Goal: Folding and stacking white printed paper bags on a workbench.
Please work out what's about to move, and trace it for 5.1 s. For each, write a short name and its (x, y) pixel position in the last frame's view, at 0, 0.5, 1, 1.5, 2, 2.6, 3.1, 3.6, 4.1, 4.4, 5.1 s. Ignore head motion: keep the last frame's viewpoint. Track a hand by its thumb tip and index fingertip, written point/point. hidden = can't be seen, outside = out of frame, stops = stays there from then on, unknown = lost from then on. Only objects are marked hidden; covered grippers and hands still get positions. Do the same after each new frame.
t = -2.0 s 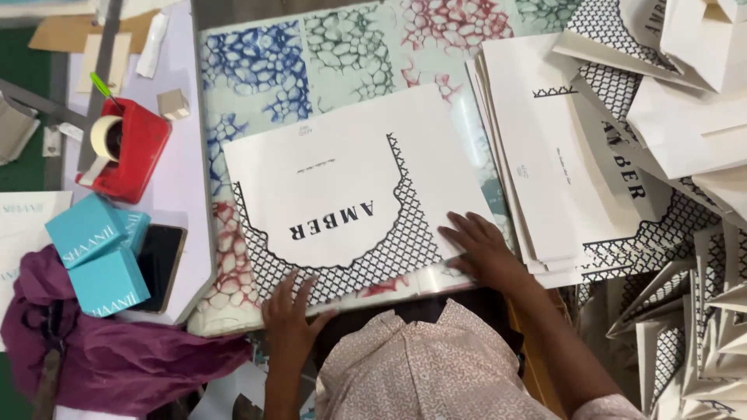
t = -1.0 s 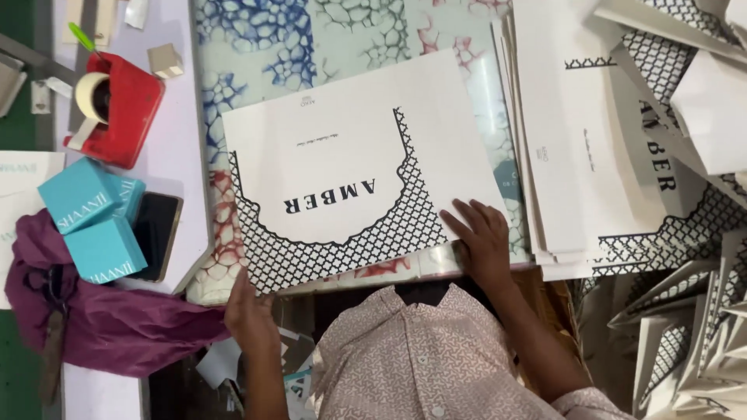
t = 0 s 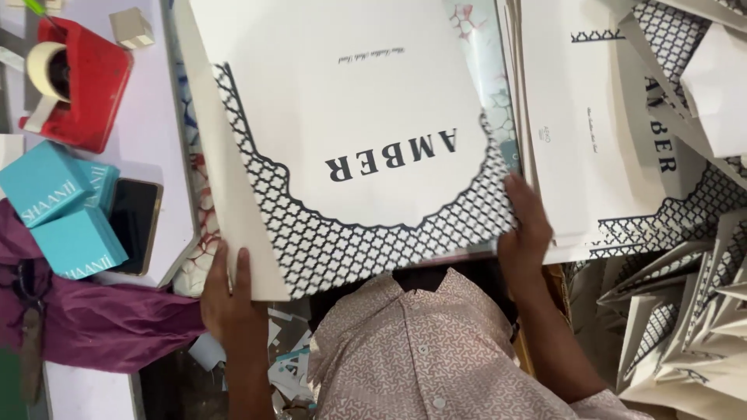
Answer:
white AMBER printed paper bag: (356, 128) (346, 132) (334, 142) (341, 151) (342, 148) (339, 146) (367, 145) (377, 147) (376, 135) (373, 135) (373, 142)
left hand: (256, 270)/(240, 246) (309, 221)/(264, 192) (291, 181)/(236, 158) (271, 113)/(209, 86) (255, 105)/(195, 85) (257, 212)/(212, 186) (230, 219)/(223, 200) (284, 211)/(281, 196) (349, 151)/(328, 108) (322, 68)/(286, 35) (314, 71)/(286, 42)
right hand: (507, 211)/(509, 178) (446, 215)/(484, 151) (431, 168)/(454, 126) (423, 100)/(449, 62) (415, 134)/(451, 96) (435, 176)/(466, 146) (483, 158)/(486, 138) (481, 159)/(495, 142) (422, 177)/(432, 135) (418, 178)/(426, 136) (414, 171)/(441, 131)

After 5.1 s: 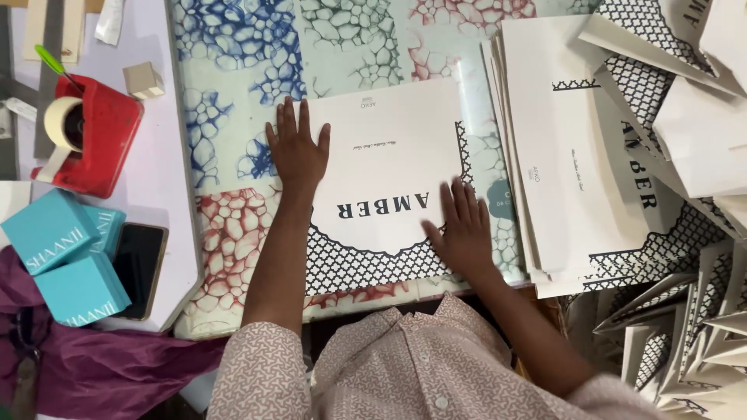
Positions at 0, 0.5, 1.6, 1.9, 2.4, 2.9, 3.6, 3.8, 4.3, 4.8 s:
white AMBER printed paper bag: (383, 187) (374, 182) (352, 179) (364, 190) (367, 194) (345, 199) (338, 202) (330, 208) (316, 215) (312, 216)
left hand: (327, 123)/(301, 98) (352, 240)/(309, 222) (365, 169)/(359, 100) (383, 204)/(354, 136) (386, 215)/(351, 140) (358, 166)/(335, 152) (364, 164)/(368, 151) (388, 248)/(365, 216) (370, 275)/(349, 241) (404, 294)/(404, 261)
right hand: (423, 213)/(446, 176) (436, 217)/(454, 189) (476, 186)/(485, 169) (459, 192)/(464, 159) (438, 198)/(426, 147) (357, 252)/(314, 210) (408, 249)/(423, 238) (414, 242)/(419, 246) (386, 293)/(385, 276) (417, 302)/(409, 286)

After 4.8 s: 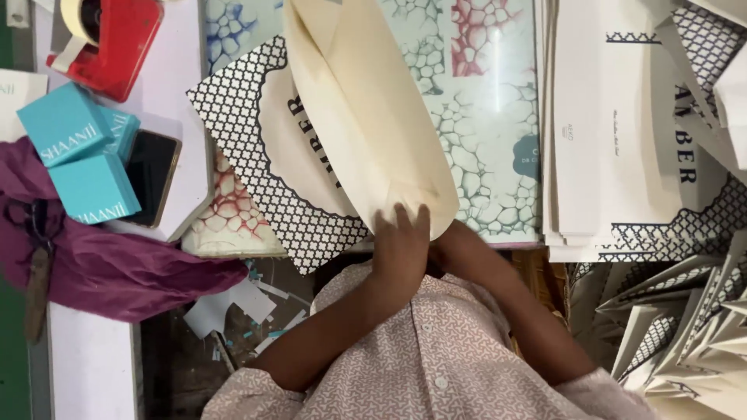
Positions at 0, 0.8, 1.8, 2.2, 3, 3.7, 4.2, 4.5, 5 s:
white AMBER printed paper bag: (327, 140) (334, 134) (335, 109) (339, 112) (413, 178) (405, 181) (399, 176) stops
left hand: (412, 236)/(417, 201) (391, 230)/(386, 233) (379, 202)/(367, 138) (374, 188)/(357, 135) (443, 73)/(453, 71) (417, 68)/(429, 56) (414, 74)/(414, 60) (402, 62)/(407, 61) (405, 99)/(404, 82)
right hand: (424, 246)/(418, 229) (436, 211)/(429, 210) (391, 141)/(403, 107) (364, 140)/(373, 111) (482, 65)/(480, 61) (481, 99)/(455, 69) (462, 95)/(464, 64) (449, 96)/(467, 72) (441, 112)/(460, 85)

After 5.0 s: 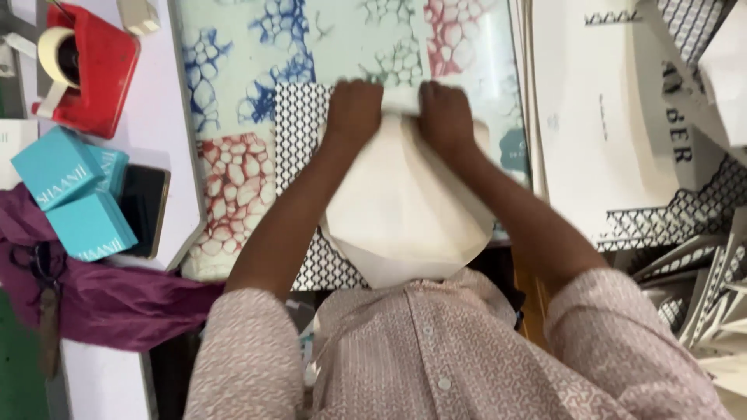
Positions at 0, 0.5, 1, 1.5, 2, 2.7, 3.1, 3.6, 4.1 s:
white AMBER printed paper bag: (383, 187) (383, 195) (362, 194) (345, 238) (353, 273) (343, 273) (340, 302) (368, 266) (364, 179)
left hand: (378, 111)/(375, 96) (368, 121)/(354, 97) (343, 128)/(341, 121) (411, 227)/(394, 184) (369, 256)/(352, 235) (402, 277)/(385, 259) (398, 295)/(384, 280) (368, 244)/(341, 241) (369, 97)/(359, 76)
right hand: (414, 119)/(428, 92) (403, 123)/(413, 93) (389, 117)/(410, 106) (423, 208)/(421, 170) (452, 218)/(444, 210) (430, 260)/(426, 237) (444, 278)/(438, 261) (484, 171)/(479, 172) (397, 96)/(398, 67)

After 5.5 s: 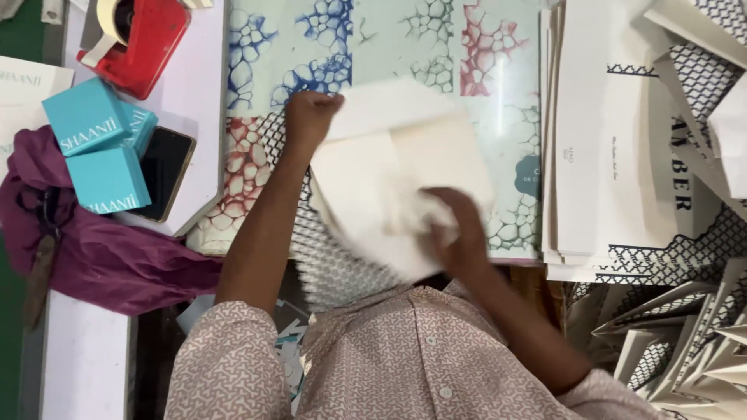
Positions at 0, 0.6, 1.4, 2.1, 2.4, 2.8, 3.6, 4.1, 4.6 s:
white AMBER printed paper bag: (373, 192) (358, 179) (358, 178) (365, 169) (344, 172) (326, 164) (292, 147) (334, 170) (603, 229)
left hand: (347, 104)/(337, 111) (327, 99)/(312, 95) (399, 122)/(390, 81) (382, 107)/(387, 82) (387, 110)/(394, 86) (388, 123)/(379, 85) (374, 119)/(364, 85) (392, 121)/(339, 85) (436, 281)/(427, 245)
right hand: (429, 204)/(429, 180) (418, 197)/(432, 171) (396, 207)/(401, 175) (457, 194)/(469, 176) (423, 188)/(447, 149) (379, 200)/(387, 154) (371, 131)/(369, 104) (386, 225)/(395, 184) (587, 267)/(583, 233)

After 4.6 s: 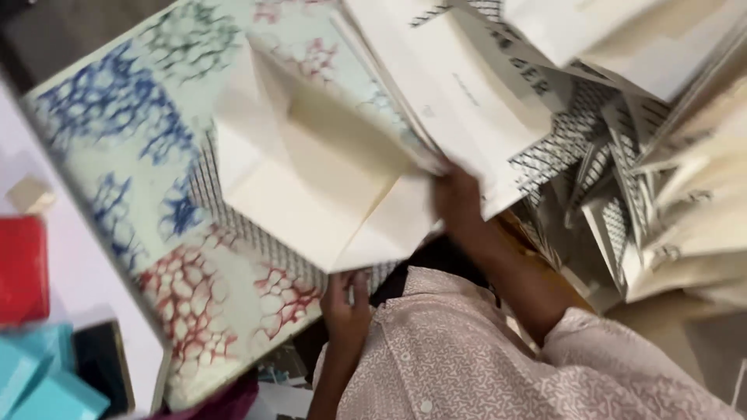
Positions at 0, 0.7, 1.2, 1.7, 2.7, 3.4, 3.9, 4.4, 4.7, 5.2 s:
white AMBER printed paper bag: (309, 181) (745, 108) (709, 79) (709, 79) hidden hidden hidden hidden hidden hidden
white AMBER printed paper bag: (484, 76) (484, 76) (478, 86) (367, 173) (303, 222) (298, 215) (301, 233) (314, 175) (300, 192) (308, 159)
left hand: (363, 273)/(338, 252) (375, 266)/(374, 254) (375, 267)/(375, 255) (342, 265)/(343, 257) (174, 198)/(159, 196) (159, 184)/(166, 184) (165, 184)/(172, 191) (178, 126)/(175, 164) (281, 257)/(255, 270) (269, 353)/(261, 336)
right hand: (454, 177)/(434, 154) (712, 119)/outside (441, 189)/(467, 150) (417, 304)/(400, 289) (428, 214)/(401, 197) (412, 198)/(409, 172) (426, 196)/(428, 200) (450, 151)/(445, 133) (285, 198)/(310, 179) (267, 352)/(295, 275)

